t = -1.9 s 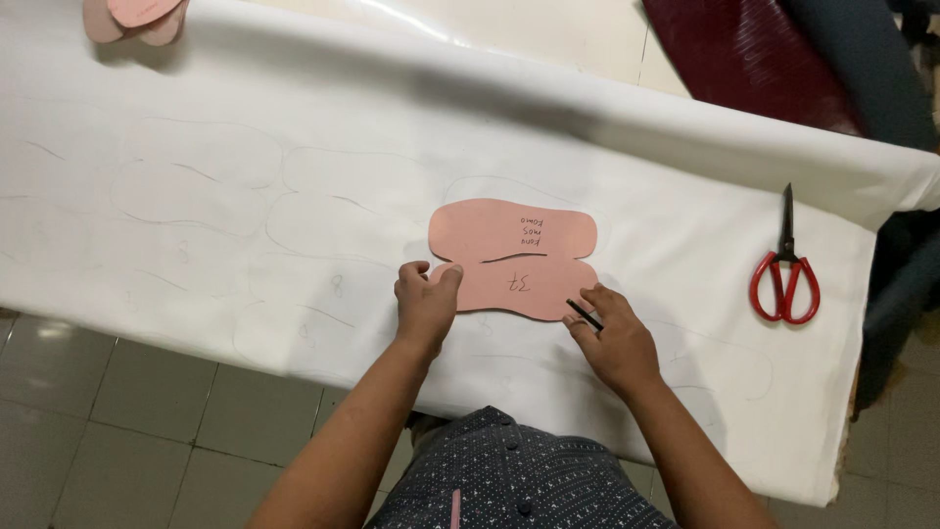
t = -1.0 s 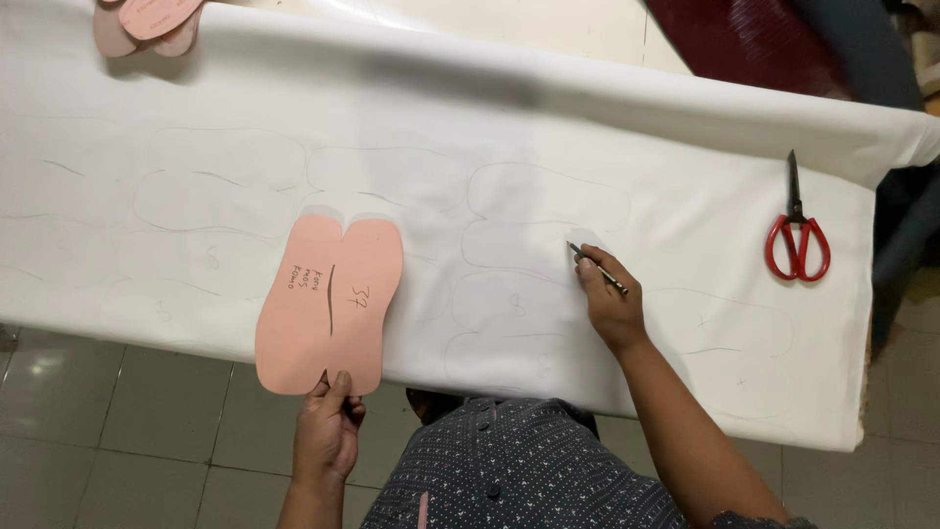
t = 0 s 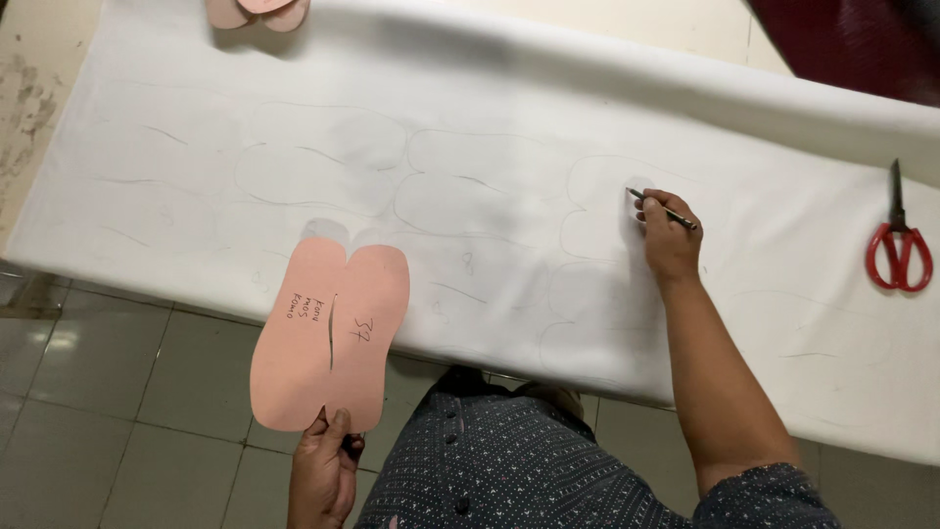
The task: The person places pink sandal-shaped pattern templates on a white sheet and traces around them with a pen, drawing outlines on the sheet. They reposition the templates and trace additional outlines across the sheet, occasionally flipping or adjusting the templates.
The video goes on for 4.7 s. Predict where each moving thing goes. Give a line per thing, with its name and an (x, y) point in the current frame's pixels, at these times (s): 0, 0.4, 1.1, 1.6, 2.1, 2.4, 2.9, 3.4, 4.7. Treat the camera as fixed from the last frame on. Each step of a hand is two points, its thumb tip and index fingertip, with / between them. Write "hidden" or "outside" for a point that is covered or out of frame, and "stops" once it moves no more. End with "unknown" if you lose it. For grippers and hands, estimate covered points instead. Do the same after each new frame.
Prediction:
pink sandal template marked 37: (332, 335) (305, 341) (234, 303) (184, 227) (137, 206) (128, 207) (77, 207) (65, 207) (104, 192)
black pen: (662, 209) (544, 225) (540, 192) (553, 192) (332, 189) (329, 193) (381, 160) (249, 138) (257, 208)
left hand: (340, 410)/(347, 402) (318, 420)/(324, 412) (245, 383)/(249, 377) (182, 308)/(188, 303) (151, 281)/(156, 280) (135, 279)/(141, 277) (88, 277)/(94, 273) (74, 277)/(80, 275) (84, 261)/(95, 262)
right hand: (657, 201)/(647, 196) (530, 220)/(524, 213) (524, 183)/(521, 178) (535, 176)/(534, 175) (319, 190)/(322, 181) (321, 187)/(320, 182) (369, 153)/(371, 152) (236, 138)/(245, 129) (240, 185)/(243, 194)

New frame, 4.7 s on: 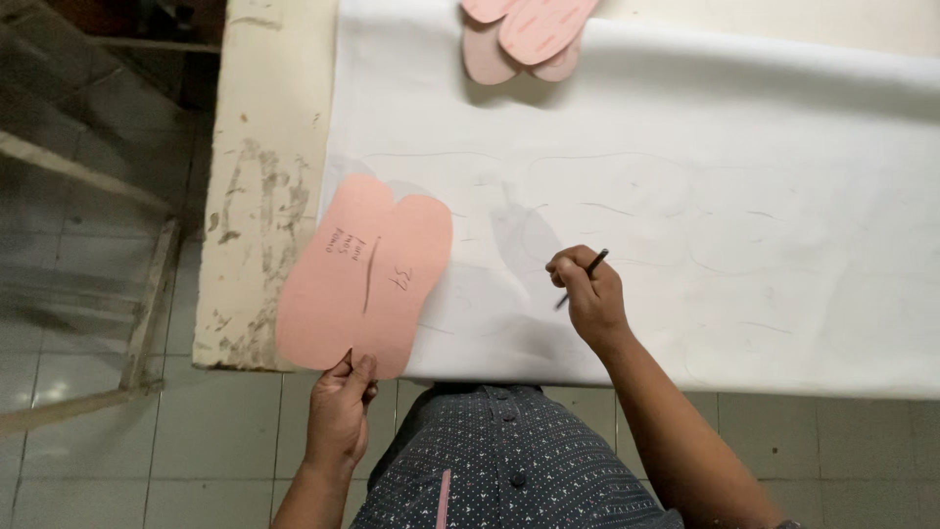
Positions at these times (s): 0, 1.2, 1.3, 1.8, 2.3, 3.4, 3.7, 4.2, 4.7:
pink sandal template marked 37: (367, 278) (861, 448) (868, 446) outside outside (813, 257) (674, 191) (660, 125) (660, 125)
pink sandal template with red-printed back: (535, 12) (535, 12) (535, 12) (535, 12) (535, 12) (535, 12) (535, 12) (535, 12) outside
black pen: (582, 279) outside outside outside outside outside (852, 286) stops
left hand: (371, 357)/(378, 355) (729, 294)/(717, 256) (768, 294)/(759, 255) (858, 294)/(847, 257) (860, 293)/(846, 260) (824, 320)/(798, 300) (676, 248)/(649, 228) (544, 70)/(513, 72) (547, 14)/(548, 2)
right hand: (561, 258)/(548, 264) outside/(939, 527) outside outside outside (939, 303)/(913, 291) (858, 289)/(847, 282) (850, 295)/(851, 285) (845, 299)/(849, 292)

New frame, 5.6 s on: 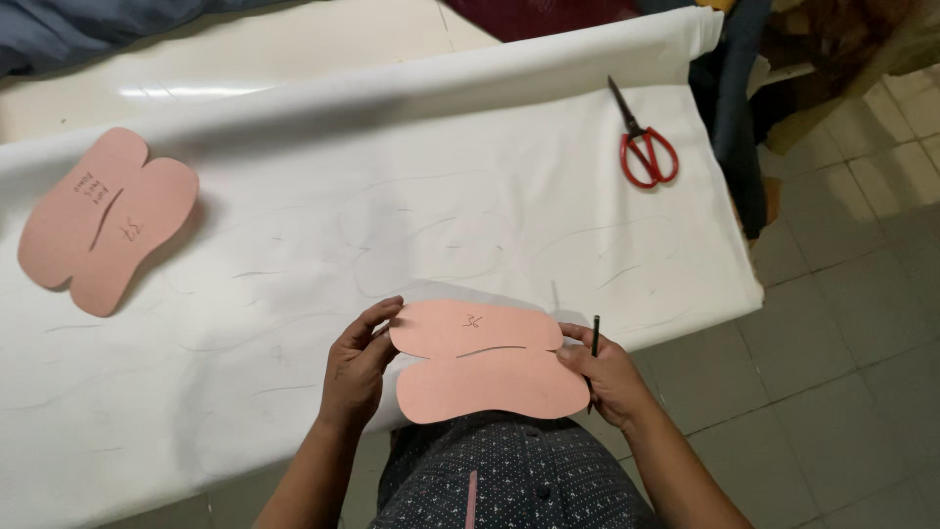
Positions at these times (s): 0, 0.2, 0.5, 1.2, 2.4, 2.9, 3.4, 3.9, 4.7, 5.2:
pink sandal template with red-printed back: (489, 357) (558, 316) (555, 294) (426, 291) (576, 182) (581, 182) (578, 184) (617, 135) (583, 182) (578, 182)
black pen: (593, 357) (667, 337) (652, 307) (645, 169) (656, 189) (667, 190) (662, 195) (664, 215) (664, 186) (662, 186)
red-handled scissors: (639, 137) (639, 137) (639, 137) (634, 147) (661, 69) stops
left hand: (389, 332)/(397, 314) (426, 330)/(428, 307) (532, 353)/(518, 299) (461, 326)/(458, 310) (530, 248)/(508, 220) (524, 245)/(511, 223) (523, 244)/(504, 214) (577, 234)/(575, 220) (534, 248)/(514, 219) (527, 249)/(514, 224)
right hand: (567, 343)/(560, 330) (634, 321)/(634, 303) (628, 300)/(622, 290) (641, 175)/(653, 160) (641, 201)/(637, 182) (648, 205)/(646, 187) (645, 212)/(646, 187) (649, 226)/(634, 226) (645, 201)/(650, 185) (642, 197)/(651, 179)

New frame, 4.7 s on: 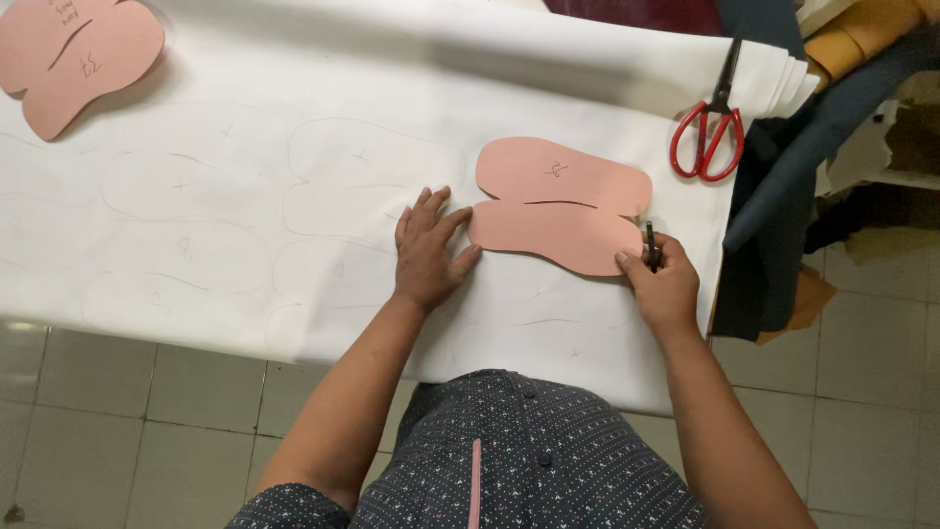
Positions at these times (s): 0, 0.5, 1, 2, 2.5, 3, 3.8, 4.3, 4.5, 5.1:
black pen: (651, 247) (649, 246) (646, 247) (645, 246) (645, 243) (640, 244) (491, 218) (501, 181) (496, 181) (599, 133)
left hand: (476, 252)/(469, 214) (468, 250)/(467, 219) (469, 250)/(457, 216) (468, 251)/(468, 220) (469, 251)/(469, 221) (468, 250)/(469, 219) (557, 302)/(552, 259) (552, 300)/(551, 241) stops
right hand: (621, 255)/(639, 239) (621, 248)/(644, 233) (620, 250)/(643, 236) (619, 249)/(643, 236) (619, 247)/(643, 235) (617, 247)/(640, 239) (480, 228)/(487, 231) (487, 189)/(495, 192) (484, 185)/(492, 188) (582, 134)/(589, 138)

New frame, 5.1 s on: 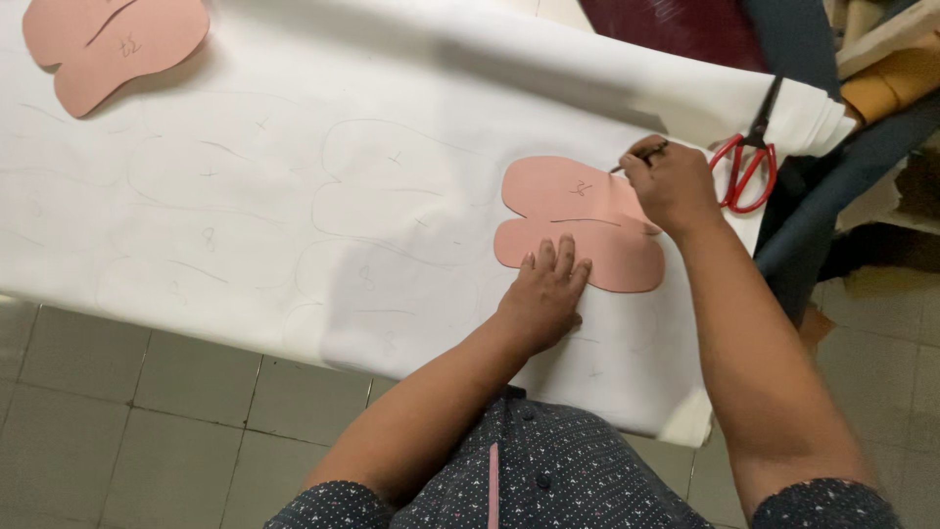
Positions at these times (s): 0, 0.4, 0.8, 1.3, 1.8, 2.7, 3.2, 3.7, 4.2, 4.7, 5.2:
pink sandal template with red-printed back: (582, 223) (582, 223) (582, 223) (582, 223) (582, 223) (582, 223) (582, 223) (589, 243) (400, 174) (398, 190) (404, 190)
black pen: (639, 157) (700, 232) (706, 275) (587, 276) (575, 280) (659, 223) (701, 234) (673, 285) (644, 287) (630, 290) (589, 234)
left hand: (576, 321)/(584, 258) (575, 322)/(586, 259) (579, 306)/(586, 262) (595, 220)/(576, 246) (574, 230)/(572, 241) (546, 276)/(574, 248) (545, 274)/(568, 242) (566, 300)/(576, 239) (409, 220)/(416, 204) (393, 222)/(408, 213) (398, 224)/(420, 222)
right hand: (623, 157)/(628, 161) (685, 226)/(690, 224) (689, 271)/(692, 267) (571, 278)/(574, 270) (561, 272)/(563, 271) (642, 217)/(643, 220) (674, 240)/(666, 242) (654, 285)/(645, 291) (639, 277)/(626, 267) (620, 276)/(610, 264) (577, 226)/(573, 213)

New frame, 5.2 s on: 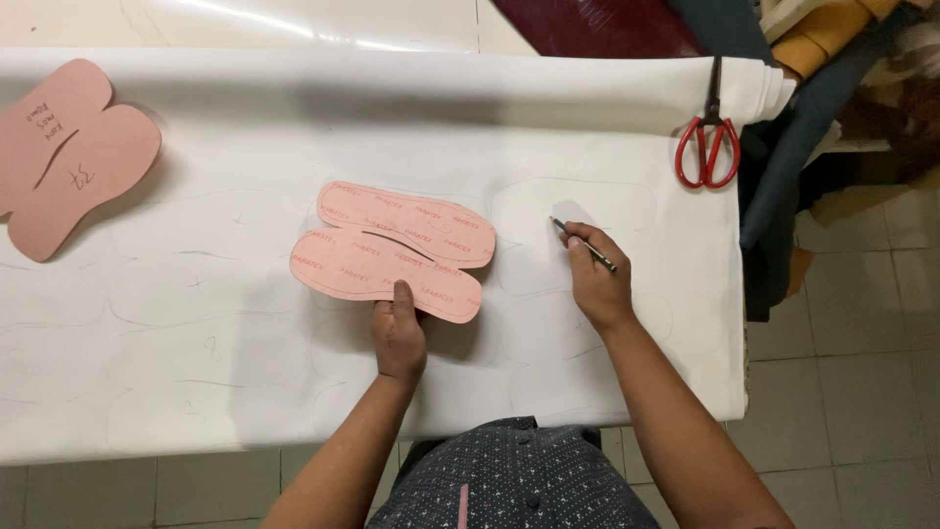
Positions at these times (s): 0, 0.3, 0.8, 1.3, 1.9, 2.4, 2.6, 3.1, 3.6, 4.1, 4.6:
pink sandal template with red-printed back: (395, 248) (400, 247) (470, 294) (498, 296) (486, 295) (5, 330) outside outside outside stops
black pen: (585, 245) (564, 272) (533, 351) (559, 353) (529, 372) (125, 371) (15, 346) outside outside (140, 82) (147, 93)
white sheet with rolled edge: (206, 253) (206, 253) (206, 253) (206, 253) (206, 253) (206, 253) (206, 253) (206, 253) (206, 253) (220, 279) (226, 291)
left hand: (399, 284)/(417, 274) (415, 290)/(435, 298) (356, 364)/(355, 349) (179, 379)/(123, 346) (173, 424)/(147, 369) outside outside outside outside outside outside
right hand: (572, 240)/(563, 229) (546, 280)/(535, 279) (513, 355)/(509, 359) (535, 359)/(534, 362) (501, 365)/(506, 365) (100, 370)/(115, 370) outside/(13, 347) outside outside (145, 115)/(149, 86) (131, 127)/(155, 90)

